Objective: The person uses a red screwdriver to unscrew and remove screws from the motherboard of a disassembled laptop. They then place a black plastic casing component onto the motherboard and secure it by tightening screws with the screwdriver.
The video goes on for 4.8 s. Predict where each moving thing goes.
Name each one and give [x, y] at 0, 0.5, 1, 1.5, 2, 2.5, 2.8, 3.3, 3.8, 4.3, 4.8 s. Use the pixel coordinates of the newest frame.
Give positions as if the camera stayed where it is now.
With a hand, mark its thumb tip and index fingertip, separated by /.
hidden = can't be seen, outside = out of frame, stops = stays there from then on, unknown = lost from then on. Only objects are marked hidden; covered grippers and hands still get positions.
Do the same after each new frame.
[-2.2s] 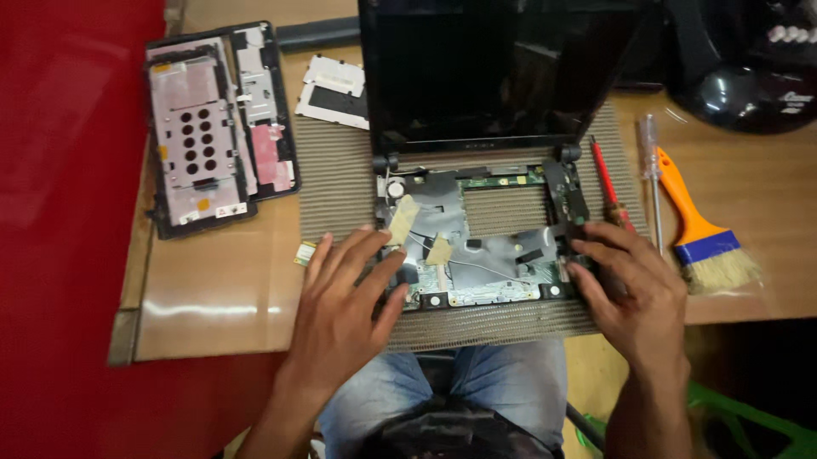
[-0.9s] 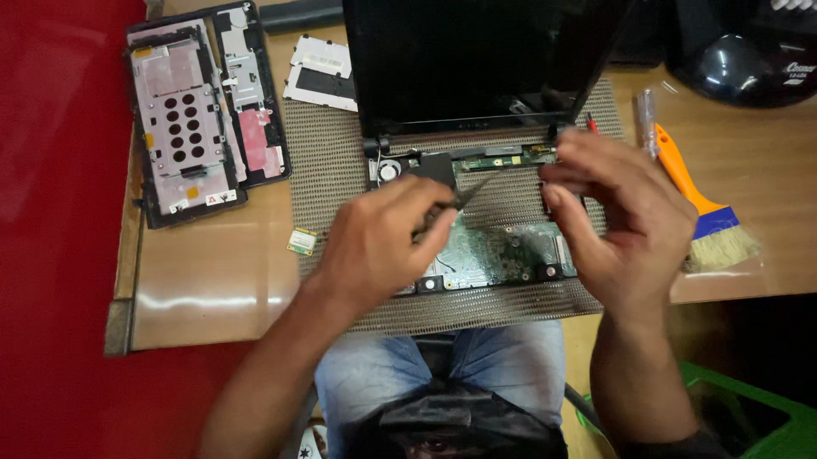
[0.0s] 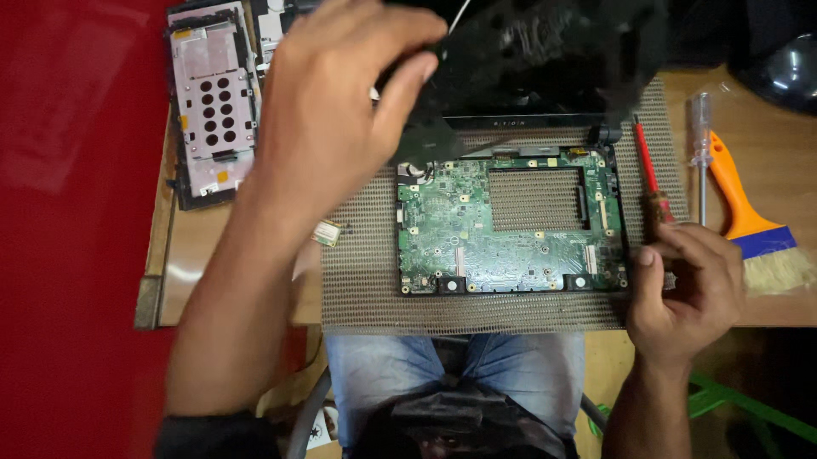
black plastic shield sheet with tape and wire: [517, 57] [499, 44] [500, 55] [514, 67] [520, 73] [490, 61] [488, 67] [443, 80] [470, 90] [444, 87] [447, 107]
left hand: [433, 66]/[441, 37] outside [425, 57]/[431, 57] [430, 139]/[453, 92] [399, 152]/[411, 82] [393, 112]/[410, 97] [362, 154]/[405, 132] [362, 175]/[407, 142] [374, 146]/[396, 131] [307, 149]/[385, 116] [284, 146]/[385, 116]
right hand: [653, 250]/[667, 238] [654, 250]/[658, 242] [650, 252]/[652, 246] [639, 249]/[640, 241] [633, 248]/[635, 237] [640, 255]/[647, 242] [657, 254]/[662, 243] [688, 278]/[681, 266] [677, 262]/[660, 238] [349, 268]/[354, 239] [339, 255]/[343, 228]

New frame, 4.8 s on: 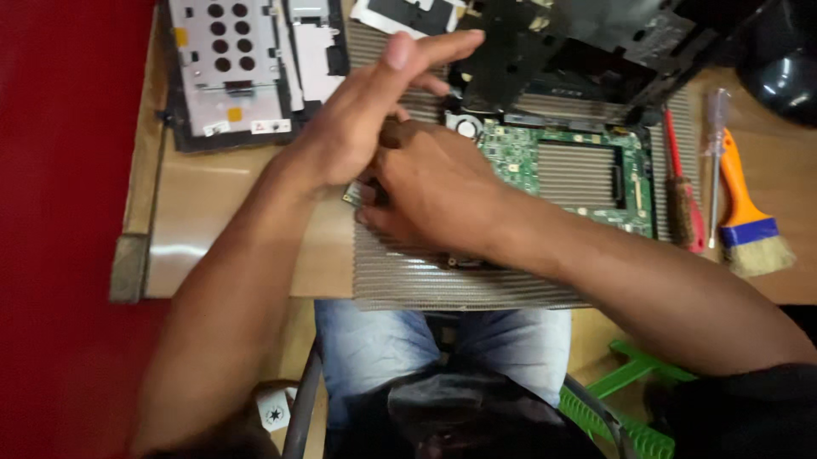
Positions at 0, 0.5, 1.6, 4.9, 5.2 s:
black plastic shield sheet with tape and wire: [581, 38] [595, 51] hidden hidden hidden
small wireless card with white label: [354, 194] [354, 194] [354, 194] [414, 216] [434, 212]
left hand: [398, 53]/[478, 47] [384, 40]/[475, 41] [446, 106]/[456, 37] [432, 230]/[445, 182] [461, 230]/[473, 191]

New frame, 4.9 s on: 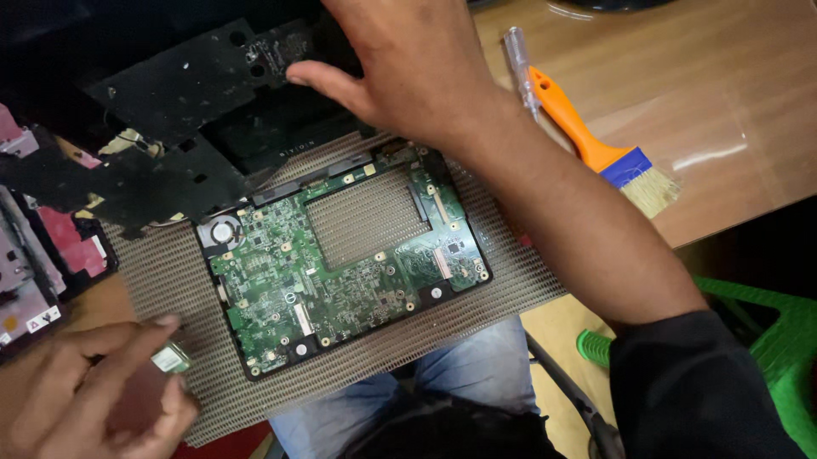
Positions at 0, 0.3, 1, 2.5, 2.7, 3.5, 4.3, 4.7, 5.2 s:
black plastic shield sheet with tape and wire: hidden hidden [218, 101] [219, 104] [239, 95] [310, 64] [335, 57] [345, 59] [342, 66]
small wireless card with white label: [170, 360] [150, 369] [231, 365] [232, 344] [234, 336] [249, 337] [269, 332] [280, 332] [236, 353]
left hand: [174, 377]/[167, 324] [168, 385]/[165, 341] [240, 386]/[225, 337] [239, 354]/[235, 337] [238, 354]/[236, 352] [224, 355]/[221, 369] [263, 352]/[244, 333] [273, 353]/[254, 334] [225, 357]/[194, 342]

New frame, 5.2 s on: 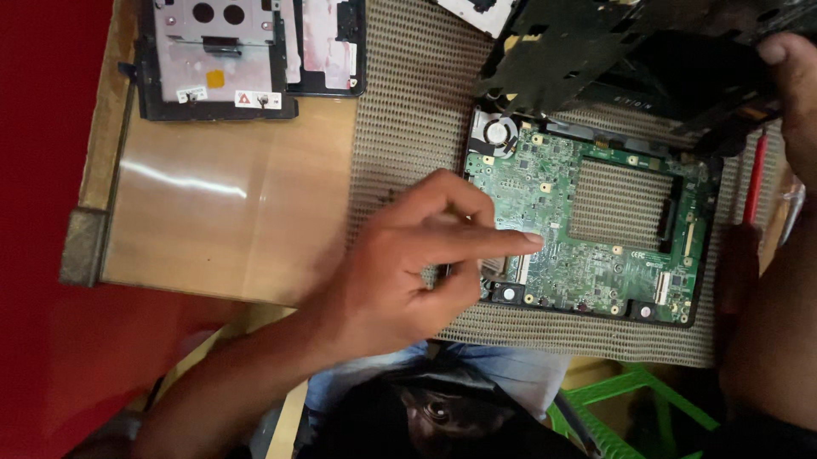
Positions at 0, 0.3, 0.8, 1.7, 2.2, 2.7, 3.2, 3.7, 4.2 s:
black plastic shield sheet with tape and wire: [619, 32] [612, 40] [594, 44] hidden hidden [577, 30] [642, 45] [582, 191] [582, 191]
small wireless card with white label: [494, 265] [513, 257] [505, 263] [519, 260] stops
left hand: [484, 263]/[529, 241] [510, 284]/[519, 282] [518, 287]/[531, 265] [507, 285]/[506, 279] [510, 282]/[505, 285] [511, 287]/[505, 281] [515, 289]/[505, 283] [512, 292]/[507, 276] [506, 278]/[524, 275]

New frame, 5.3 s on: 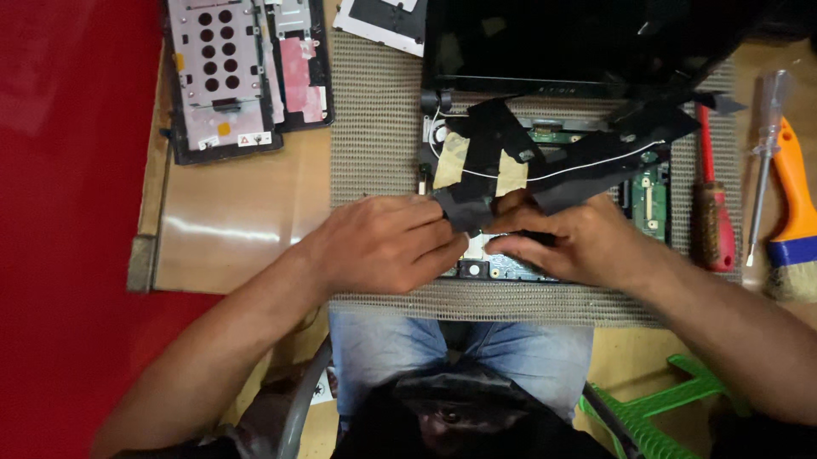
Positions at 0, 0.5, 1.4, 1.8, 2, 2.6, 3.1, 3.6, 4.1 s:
left hand: [466, 253]/[459, 250] [453, 246]/[460, 248] [471, 257]/[469, 254] [456, 256]/[458, 251] [445, 272]/[458, 250] [482, 316]/[456, 266] [464, 324]/[446, 271] [479, 316]/[457, 276] [473, 319]/[453, 277]
right hand: [487, 254]/[484, 244] [486, 255]/[482, 237] [488, 256]/[491, 246] [497, 264]/[485, 240] [509, 262]/[481, 249] [521, 270]/[490, 241] [582, 364]/[574, 354] [748, 222]/[702, 183] [710, 234]/[715, 176]

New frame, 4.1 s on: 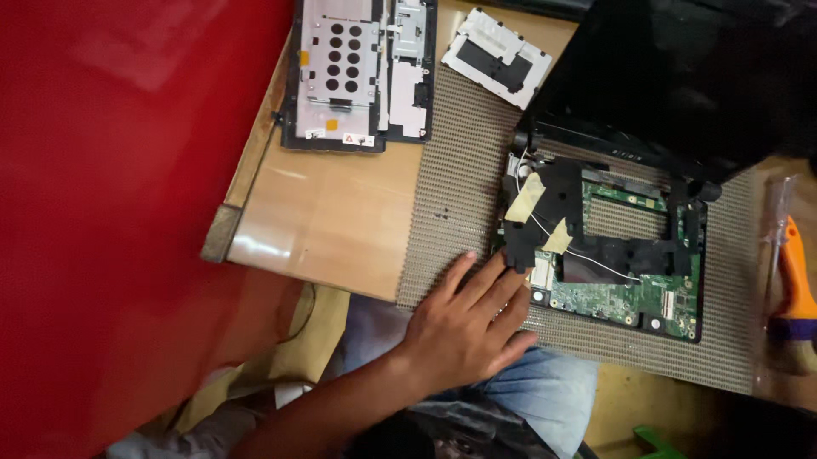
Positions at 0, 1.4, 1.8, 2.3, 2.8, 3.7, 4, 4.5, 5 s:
red screwdriver: hidden [647, 289] [665, 266] [580, 226] [569, 227] [565, 224] [626, 234] [694, 284] [682, 284]
left hand: [540, 341]/[529, 298] [525, 351]/[536, 304] [563, 370]/[537, 313] [551, 362]/[533, 309] [549, 359]/[539, 300] [547, 356]/[528, 313] [547, 357]/[526, 311] [553, 356]/[523, 311] [552, 350]/[532, 296]
right hand: [733, 304]/[740, 255] [654, 300]/[599, 285] [667, 274]/[621, 273] [575, 240]/[570, 221] [559, 241]/[552, 235] [555, 238]/[550, 227] [619, 246]/[613, 222] [696, 297]/[684, 268] [686, 298]/[672, 269]

